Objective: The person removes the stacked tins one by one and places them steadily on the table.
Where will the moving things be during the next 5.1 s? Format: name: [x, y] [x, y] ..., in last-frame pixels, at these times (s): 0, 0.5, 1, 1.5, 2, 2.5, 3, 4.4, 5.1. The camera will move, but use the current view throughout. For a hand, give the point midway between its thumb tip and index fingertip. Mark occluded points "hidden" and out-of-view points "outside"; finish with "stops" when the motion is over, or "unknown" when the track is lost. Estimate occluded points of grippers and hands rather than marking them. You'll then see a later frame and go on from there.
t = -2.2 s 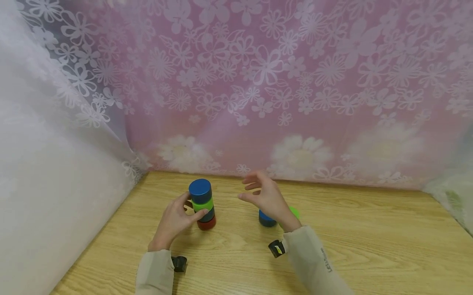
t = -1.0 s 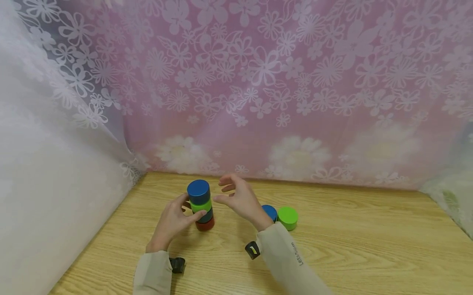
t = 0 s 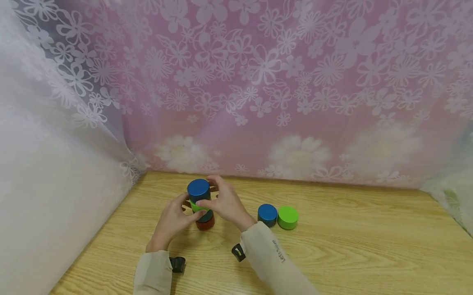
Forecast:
blue round tin: [199, 191] [200, 191] [208, 190] [215, 191] [224, 194] [233, 195] [241, 198] [265, 198] [274, 199]
right hand: [205, 189] [205, 190] [213, 189] [220, 191] [229, 193] [237, 195] [246, 197] [269, 198] [279, 198]

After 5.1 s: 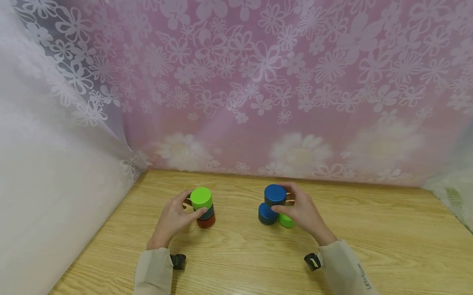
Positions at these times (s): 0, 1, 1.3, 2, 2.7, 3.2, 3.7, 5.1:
blue round tin: [275, 196] [293, 196] [299, 197] [309, 204] [312, 214] [310, 217] [309, 217] hidden
right hand: [279, 196] [297, 195] [302, 196] [312, 204] [317, 214] [314, 218] [313, 217] [274, 189]

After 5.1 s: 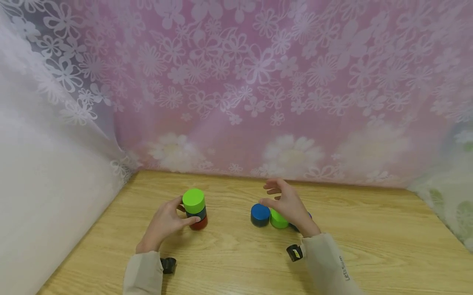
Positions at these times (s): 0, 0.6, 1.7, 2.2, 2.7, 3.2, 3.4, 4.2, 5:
green round tin: [194, 200] [194, 200] [194, 200] [194, 201] [193, 201] [193, 201] [194, 200] [210, 198] [232, 194]
right hand: [267, 191] [235, 195] [204, 198] [201, 198] [200, 200] [198, 201] [199, 200] [216, 198] [236, 195]

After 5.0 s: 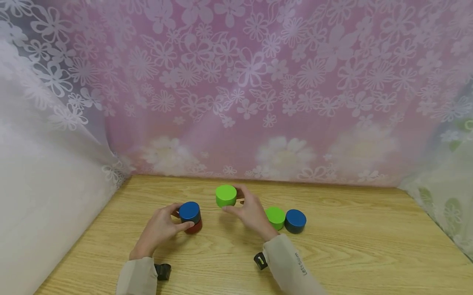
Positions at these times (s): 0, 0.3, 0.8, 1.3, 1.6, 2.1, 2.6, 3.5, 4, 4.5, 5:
green round tin: [226, 196] [234, 194] [248, 193] [261, 193] [267, 195] [278, 195] [287, 198] [304, 200] [308, 204] [315, 208] [316, 213]
right hand: [231, 197] [239, 195] [252, 195] [265, 195] [272, 196] [282, 196] [290, 199] [307, 202] [312, 206] [319, 209] [323, 214]

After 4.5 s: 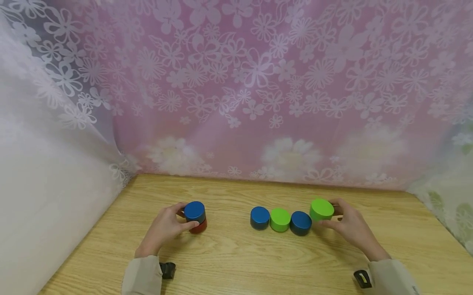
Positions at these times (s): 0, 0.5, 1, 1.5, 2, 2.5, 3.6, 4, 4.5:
green round tin: [321, 211] [323, 216] [322, 225] stops
right hand: [325, 212] [329, 217] [327, 227] [327, 223] [306, 197] [285, 193] [266, 193] [252, 196] [240, 200]

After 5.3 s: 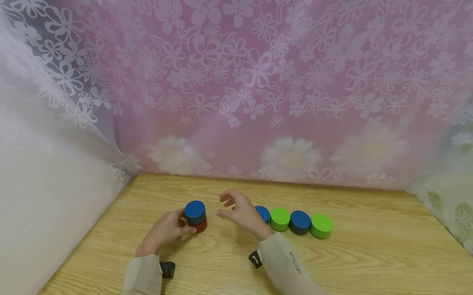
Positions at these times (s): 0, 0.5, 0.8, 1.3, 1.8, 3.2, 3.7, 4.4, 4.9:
blue round tin: [195, 212] [195, 212] [195, 212] [195, 212] [195, 212] [208, 207] [220, 203] [241, 197] [258, 196]
right hand: [222, 204] [216, 207] [213, 208] [207, 208] [201, 211] [212, 206] [224, 202] [245, 196] [262, 194]

